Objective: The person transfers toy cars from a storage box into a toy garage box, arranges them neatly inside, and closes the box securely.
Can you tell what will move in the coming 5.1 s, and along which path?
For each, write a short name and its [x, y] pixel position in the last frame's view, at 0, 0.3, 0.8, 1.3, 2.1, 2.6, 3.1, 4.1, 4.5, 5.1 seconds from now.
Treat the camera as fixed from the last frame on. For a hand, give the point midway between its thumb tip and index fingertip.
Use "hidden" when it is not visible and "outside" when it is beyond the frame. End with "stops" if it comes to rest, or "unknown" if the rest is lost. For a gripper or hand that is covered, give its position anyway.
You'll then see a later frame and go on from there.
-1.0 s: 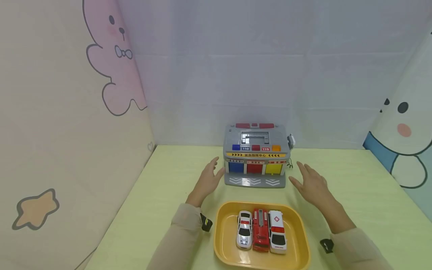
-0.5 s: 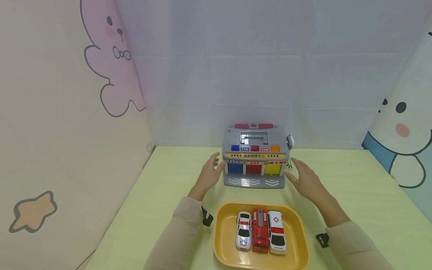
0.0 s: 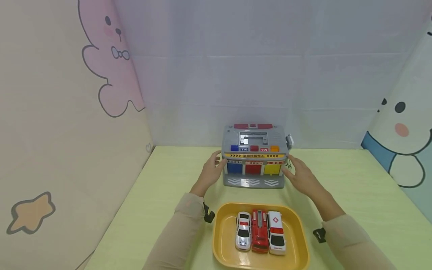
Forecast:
right hand: [284, 161] [283, 158] [281, 152] [279, 149] [279, 147] [279, 147] [280, 146] [286, 155] [289, 162] [290, 173]

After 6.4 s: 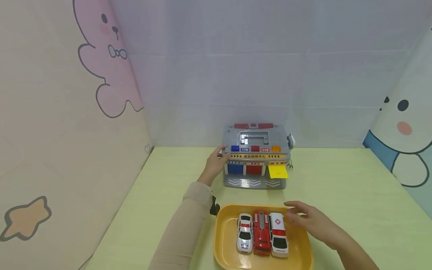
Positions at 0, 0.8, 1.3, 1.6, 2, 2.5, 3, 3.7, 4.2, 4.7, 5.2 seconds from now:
white toy ambulance: [278, 235] [278, 235] [278, 234] [278, 235] [277, 236] [277, 235] [276, 233] [279, 232] [282, 232] [285, 227] [291, 220]
right hand: [283, 209] [276, 221] [273, 227] [274, 228] [272, 231] [273, 230] [272, 227] [274, 225] [277, 224] [281, 219] [288, 210]

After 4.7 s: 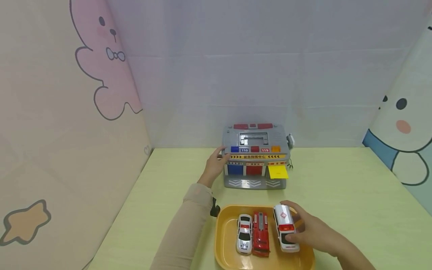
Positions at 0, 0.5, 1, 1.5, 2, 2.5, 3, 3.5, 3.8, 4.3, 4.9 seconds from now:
white toy ambulance: [286, 228] [291, 220] [293, 213] [296, 204] [297, 199] [297, 196] [297, 193] [293, 190] [290, 190] [284, 190] [279, 188]
right hand: [282, 220] [289, 210] [291, 203] [295, 196] [295, 191] [296, 188] [295, 185] [293, 183] [290, 183] [284, 182] [278, 181]

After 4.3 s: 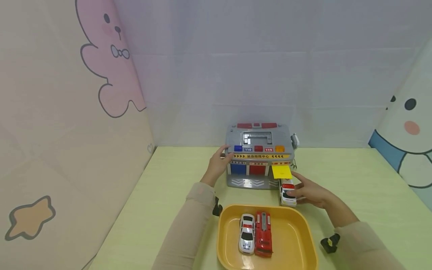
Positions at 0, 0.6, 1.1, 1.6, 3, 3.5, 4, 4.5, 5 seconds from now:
white toy ambulance: [288, 191] [282, 188] [281, 186] [280, 183] [277, 180] hidden hidden hidden hidden
right hand: [287, 182] [281, 181] [281, 180] [285, 180] [284, 177] [285, 175] [289, 174] [289, 174] [290, 170]

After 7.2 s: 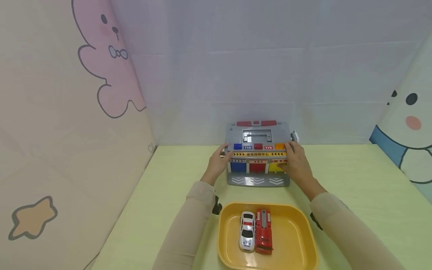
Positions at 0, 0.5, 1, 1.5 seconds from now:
right hand: [281, 155] [280, 156] [276, 154] [269, 153]

